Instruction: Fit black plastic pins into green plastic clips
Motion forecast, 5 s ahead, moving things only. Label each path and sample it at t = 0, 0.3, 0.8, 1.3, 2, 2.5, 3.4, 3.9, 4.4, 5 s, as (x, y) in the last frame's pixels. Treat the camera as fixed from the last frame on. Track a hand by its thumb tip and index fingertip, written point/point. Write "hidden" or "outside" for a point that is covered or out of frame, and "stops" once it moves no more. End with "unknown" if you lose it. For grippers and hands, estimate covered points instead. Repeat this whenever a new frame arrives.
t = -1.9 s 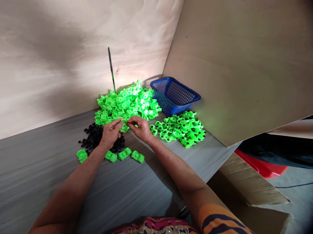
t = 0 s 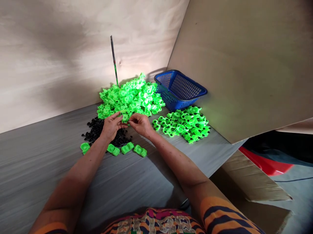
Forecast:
green plastic clip: hidden hidden hidden hidden hidden hidden (126, 115) (122, 120) (127, 119) (134, 125)
left hand: (125, 115)/(123, 112) (127, 116)/(124, 113) (127, 116)/(124, 113) (130, 121)/(126, 112) (131, 120)/(127, 112) (130, 120)/(129, 116) (127, 115)/(123, 113) (125, 118)/(122, 112) (127, 122)/(127, 113) (135, 128)/(136, 118)
right hand: (129, 121)/(130, 124) (130, 121)/(131, 123) (130, 121)/(131, 124) (131, 120)/(132, 123) (130, 121)/(131, 123) (181, 117)/(177, 117) (126, 117)/(131, 116) (135, 136)/(133, 137) (135, 136)/(131, 136) (139, 124)/(136, 125)

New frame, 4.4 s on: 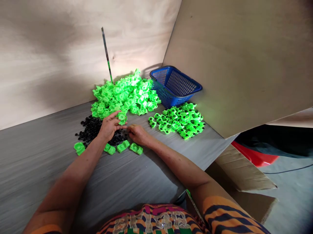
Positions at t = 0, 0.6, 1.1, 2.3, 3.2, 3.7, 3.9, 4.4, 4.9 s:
green plastic clip: (122, 117) (129, 122) (130, 123) (130, 124) (130, 123) (130, 122) (130, 122) (130, 122) (123, 116)
left hand: (122, 120)/(122, 110) (130, 126)/(131, 115) (132, 126)/(132, 116) (132, 121)/(131, 117) (132, 120)/(131, 116) (133, 119)/(132, 115) (134, 119)/(132, 115) (133, 120)/(131, 116) (125, 113)/(122, 109)
right hand: (131, 134)/(126, 134) (134, 122)/(131, 122) (134, 121)/(131, 123) (134, 122)/(133, 122) (134, 122)/(133, 123) (133, 121)/(134, 123) stops

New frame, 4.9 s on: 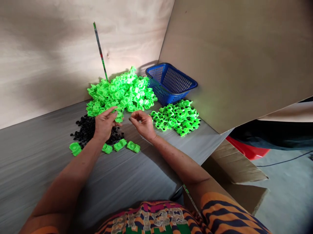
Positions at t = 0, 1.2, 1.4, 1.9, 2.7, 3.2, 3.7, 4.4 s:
green plastic clip: (119, 114) (121, 116) (124, 117) (126, 116) (125, 116) hidden hidden hidden
left hand: (121, 111)/(119, 107) (120, 118)/(120, 108) (122, 122)/(124, 109) (127, 122)/(125, 109) (128, 121)/(123, 109) (118, 116)/(118, 111) (118, 128)/(118, 130) (123, 119)/(120, 116)
right hand: (128, 118)/(130, 120) (126, 122)/(129, 125) (128, 120)/(131, 122) (130, 120)/(131, 124) (128, 119)/(130, 122) (158, 110)/(155, 112) (129, 116)/(127, 117) (127, 116)/(129, 118)

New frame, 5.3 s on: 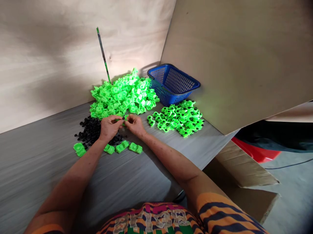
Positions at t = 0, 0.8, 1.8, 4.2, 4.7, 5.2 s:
green plastic clip: (126, 118) (121, 115) (121, 118) (123, 117) (115, 117) (112, 114)
left hand: (124, 120)/(123, 119) (125, 121)/(120, 110) (125, 121)/(123, 114) unknown
right hand: (124, 121)/(126, 121) (124, 117)/(126, 119) (123, 119)/(122, 119) (125, 116)/(127, 120) (124, 122)/(127, 123) (119, 126)/(116, 127)

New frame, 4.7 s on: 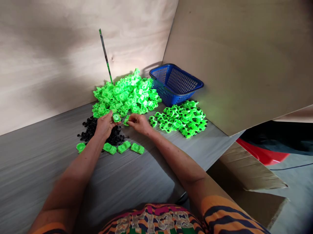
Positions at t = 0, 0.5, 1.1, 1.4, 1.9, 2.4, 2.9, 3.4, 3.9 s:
green plastic clip: (116, 118) (114, 115) (119, 114) (122, 117) (123, 116) (123, 116) stops
left hand: (116, 109)/(115, 115) (113, 109)/(112, 112) (119, 114)/(115, 113) (123, 116)/(120, 113) (124, 116)/(122, 113) (124, 116)/(123, 113) (126, 119)/(124, 111) stops
right hand: (126, 122)/(129, 124) (121, 127)/(118, 127) (128, 122)/(129, 122) (123, 121)/(127, 122) (126, 120)/(125, 121) (126, 119)/(126, 121) (127, 118)/(127, 120) (127, 118)/(128, 120) (127, 117)/(129, 120)

